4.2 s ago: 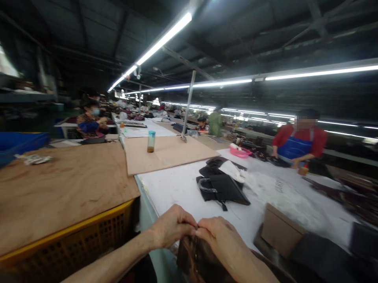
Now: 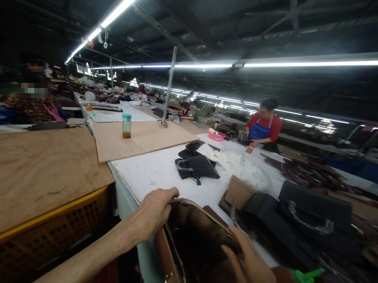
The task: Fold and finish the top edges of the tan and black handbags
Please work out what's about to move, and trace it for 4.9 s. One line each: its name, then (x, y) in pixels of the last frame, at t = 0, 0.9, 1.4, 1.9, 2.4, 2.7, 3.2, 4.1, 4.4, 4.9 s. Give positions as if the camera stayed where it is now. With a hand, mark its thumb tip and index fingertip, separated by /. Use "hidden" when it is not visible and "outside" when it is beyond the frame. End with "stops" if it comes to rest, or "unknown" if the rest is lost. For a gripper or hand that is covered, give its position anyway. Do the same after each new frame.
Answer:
tan handbag: (198, 248) (196, 248) (194, 243) (194, 243) (192, 243) (191, 243) (191, 242) (185, 242) (183, 243) (171, 241)
left hand: (165, 206)/(178, 201) (185, 215)/(186, 224) (185, 199)/(180, 203) (184, 200)/(182, 206) (183, 199)/(182, 205) (183, 199)/(182, 204) (181, 198)/(182, 204) (172, 212)/(180, 191) (166, 207)/(171, 213) (166, 204)/(171, 199)
right hand: (230, 248)/(231, 230) (226, 220)/(222, 214) (222, 220)/(219, 213) (224, 217)/(218, 216) (214, 214)/(213, 211) (215, 212)/(216, 218) (207, 206)/(209, 212) (195, 203)/(198, 209) (194, 204)/(198, 209) (202, 215)/(196, 220)

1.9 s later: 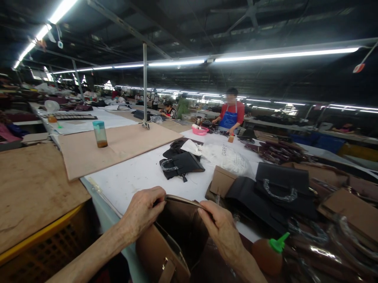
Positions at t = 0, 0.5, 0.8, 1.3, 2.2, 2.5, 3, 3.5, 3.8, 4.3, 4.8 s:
tan handbag: (172, 244) (171, 244) (170, 244) (170, 244) (164, 245) (160, 247) (145, 249) (163, 241) (161, 240) (161, 238) (164, 237)
left hand: (160, 202)/(157, 209) (160, 202)/(159, 208) (160, 202)/(159, 207) (158, 200)/(159, 207) (148, 218)/(156, 194) (140, 214)/(145, 219) (141, 212)/(147, 204) (158, 205)/(170, 192) (158, 201)/(164, 198) (168, 198)/(169, 200) (170, 198)/(168, 204)
right hand: (201, 210)/(197, 209) (193, 208)/(192, 206) (194, 206)/(195, 212) (185, 202)/(188, 208) (173, 203)/(176, 207) (172, 203)/(176, 208) (175, 214)/(170, 221) (196, 208)/(198, 215) (193, 205)/(196, 211) stops

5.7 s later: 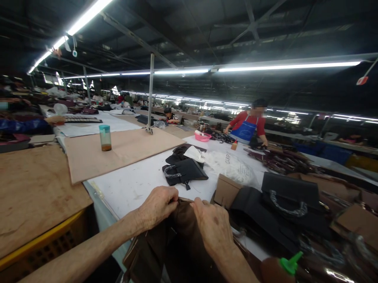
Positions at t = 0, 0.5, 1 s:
tan handbag: (171, 245) (177, 239) (186, 218)
left hand: (172, 204)/(173, 207) (182, 204)/(181, 212) (184, 204)/(179, 212)

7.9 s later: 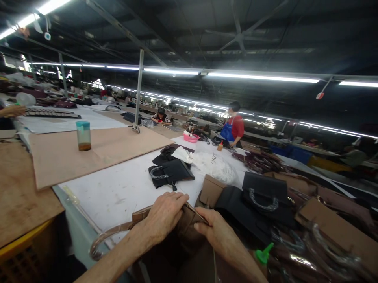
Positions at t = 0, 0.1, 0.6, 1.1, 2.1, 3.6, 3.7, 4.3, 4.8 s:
tan handbag: (177, 250) (175, 251) (174, 250) (174, 247) (175, 253) (167, 245) (166, 246) (175, 258) (174, 261)
left hand: (178, 210)/(189, 202) (181, 210)/(188, 208) (183, 206)/(187, 208) (183, 207)/(187, 208) (183, 207)/(190, 209) (167, 207)/(166, 211) (167, 208)/(167, 210) (173, 223)/(175, 221) (159, 226)/(162, 221)
right hand: (199, 227)/(192, 223) (199, 226)/(195, 227) (189, 216)/(192, 213) (192, 212)/(195, 220) (191, 207)/(186, 208) (178, 201)/(177, 205) (177, 201)/(177, 208) (192, 213)/(189, 220) (187, 214)/(190, 224)

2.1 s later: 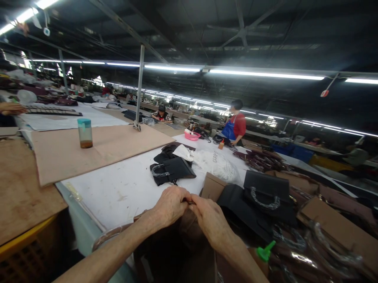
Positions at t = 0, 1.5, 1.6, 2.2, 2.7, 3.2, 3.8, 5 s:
tan handbag: (177, 250) (170, 242) (169, 242) (178, 255) (177, 257) (175, 257) (174, 261) (179, 261)
left hand: (185, 205)/(192, 206) (169, 205)/(169, 209) (169, 205)/(169, 207) (175, 220)/(177, 218) (162, 223)/(164, 218) (164, 218)/(166, 216) (162, 223)/(165, 217) (165, 217)/(161, 227)
right hand: (194, 205)/(188, 206) (180, 198)/(179, 203) (180, 199)/(179, 205) (194, 211)/(191, 218) (189, 212)/(193, 221) (172, 212)/(178, 221) (168, 215)/(175, 223) (191, 212)/(198, 224)

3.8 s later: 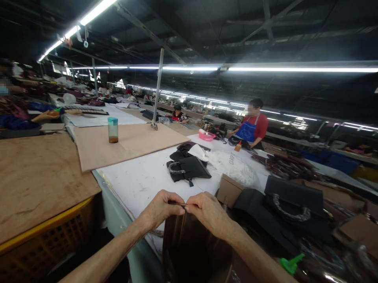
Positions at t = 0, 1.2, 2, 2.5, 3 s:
tan handbag: (196, 250) (201, 251) (211, 262) (208, 276) (216, 281)
left hand: (185, 214)/(187, 210) (187, 209)/(184, 218) (190, 229)/(189, 229) (219, 225)/(215, 224) (212, 212)/(204, 214)
right hand: (189, 208)/(196, 217) (211, 209)/(218, 221) (237, 244)/(235, 250) (224, 230)/(228, 242) (228, 223)/(233, 240)

